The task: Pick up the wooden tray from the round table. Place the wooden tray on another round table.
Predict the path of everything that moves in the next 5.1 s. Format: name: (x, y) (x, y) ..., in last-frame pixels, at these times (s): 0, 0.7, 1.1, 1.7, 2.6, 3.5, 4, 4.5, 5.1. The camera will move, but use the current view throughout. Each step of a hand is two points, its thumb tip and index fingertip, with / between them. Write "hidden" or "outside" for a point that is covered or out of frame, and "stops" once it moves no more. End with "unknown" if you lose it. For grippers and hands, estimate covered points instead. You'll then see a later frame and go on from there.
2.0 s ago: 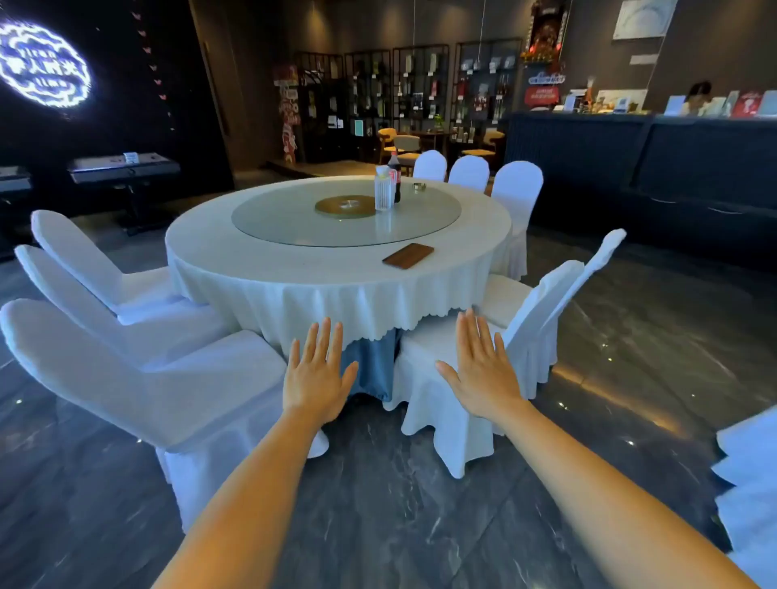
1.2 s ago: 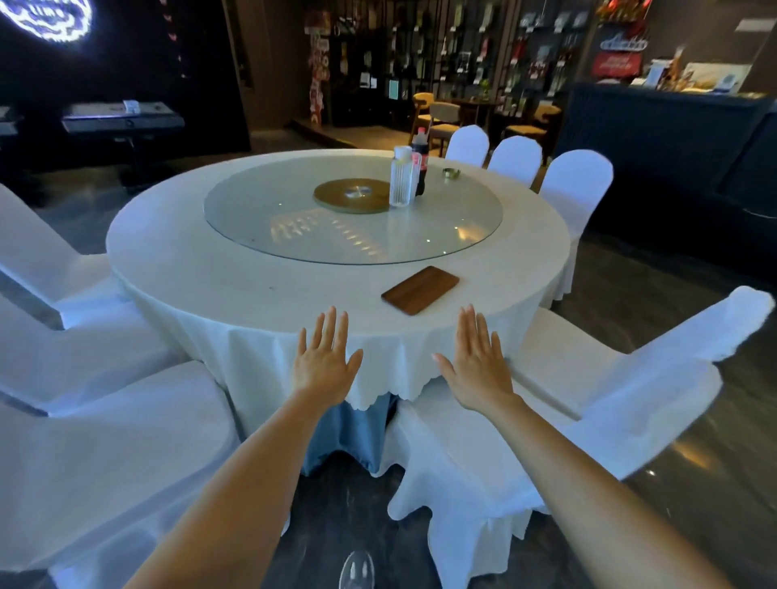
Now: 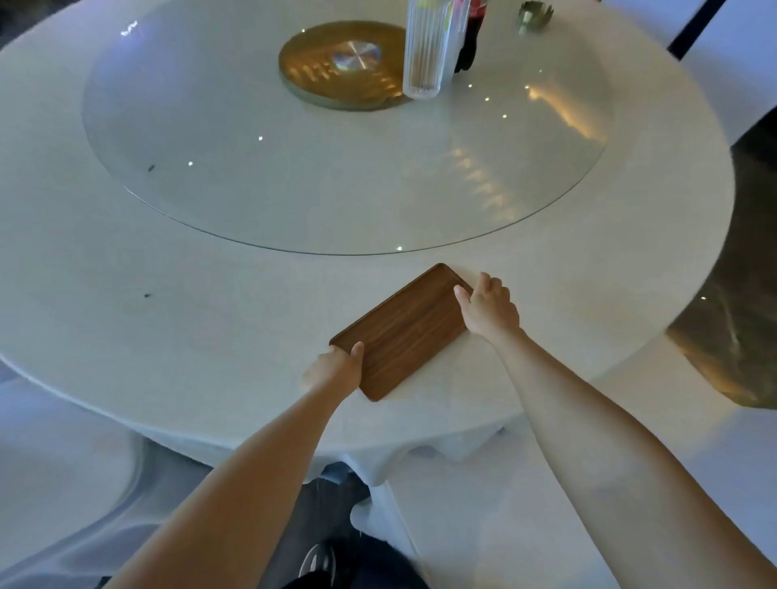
rectangular wooden tray: (403, 330) (377, 325) (248, 311) outside hidden hidden outside outside outside
left hand: (356, 341)/(335, 365) (322, 323)/(295, 338) (167, 322)/(144, 347) outside unknown
right hand: (459, 287)/(482, 282) (439, 283)/(456, 289) (313, 257)/(332, 262) outside unknown

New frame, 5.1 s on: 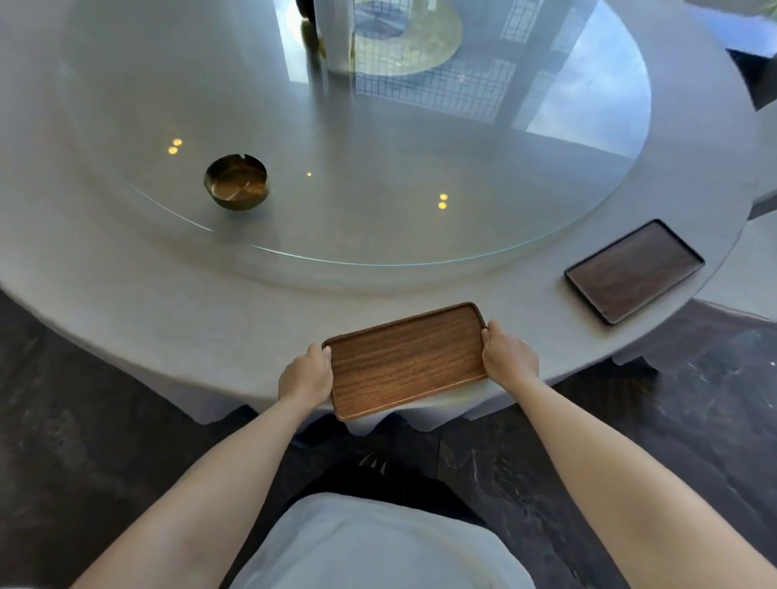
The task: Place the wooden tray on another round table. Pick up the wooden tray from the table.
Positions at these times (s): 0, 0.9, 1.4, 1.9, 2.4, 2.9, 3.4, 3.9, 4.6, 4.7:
rectangular wooden tray: (407, 361) (425, 364) (425, 364) (425, 364) (425, 364) (425, 364) hidden hidden hidden hidden
dark rectangular wooden tray: (634, 271) (634, 271) (634, 271) (629, 273) (598, 279) (439, 335) (409, 356) (409, 356) (431, 342) (454, 332)
left hand: (324, 343)/(319, 356) (381, 287)/(369, 299) (570, 280)/(545, 296) (582, 285)/(555, 301) (538, 273)/(516, 292) (356, 341)/(344, 357) (325, 362)/(315, 372) (335, 355)/(314, 369) (383, 342)/(352, 363) (406, 327)/(373, 347)
right hand: (488, 328)/(488, 342) (548, 287)/(550, 291) (700, 246)/(696, 251) (690, 243)/(685, 251) (665, 253)/(659, 270) (515, 298)/(514, 315) (482, 322)/(487, 331) (477, 324)/(485, 336) (498, 326)/(497, 334) (524, 320)/(522, 328)

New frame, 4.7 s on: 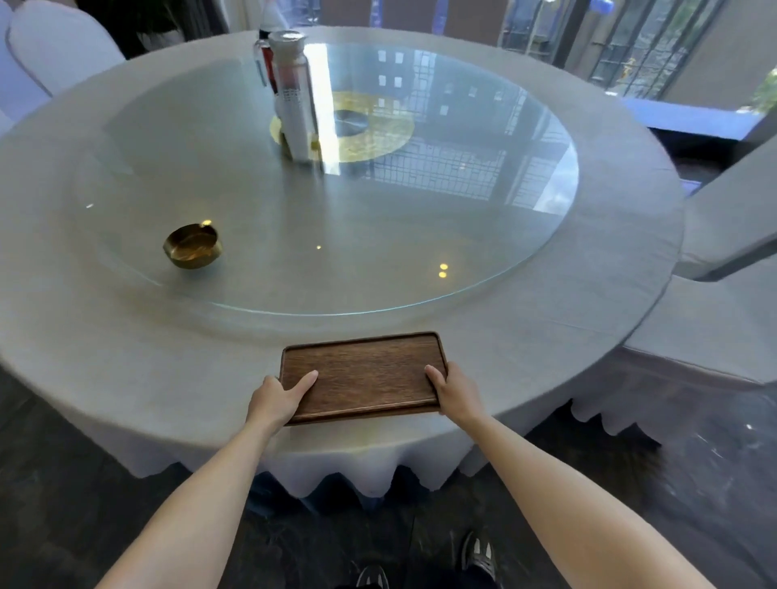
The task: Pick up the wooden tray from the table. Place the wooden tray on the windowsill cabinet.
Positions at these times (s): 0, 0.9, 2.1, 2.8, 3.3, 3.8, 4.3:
dark rectangular wooden tray: (363, 376) outside outside outside outside outside outside
left hand: (315, 371)/(289, 392) outside outside outside outside outside outside
right hand: (426, 364)/(433, 374) outside outside outside outside outside outside

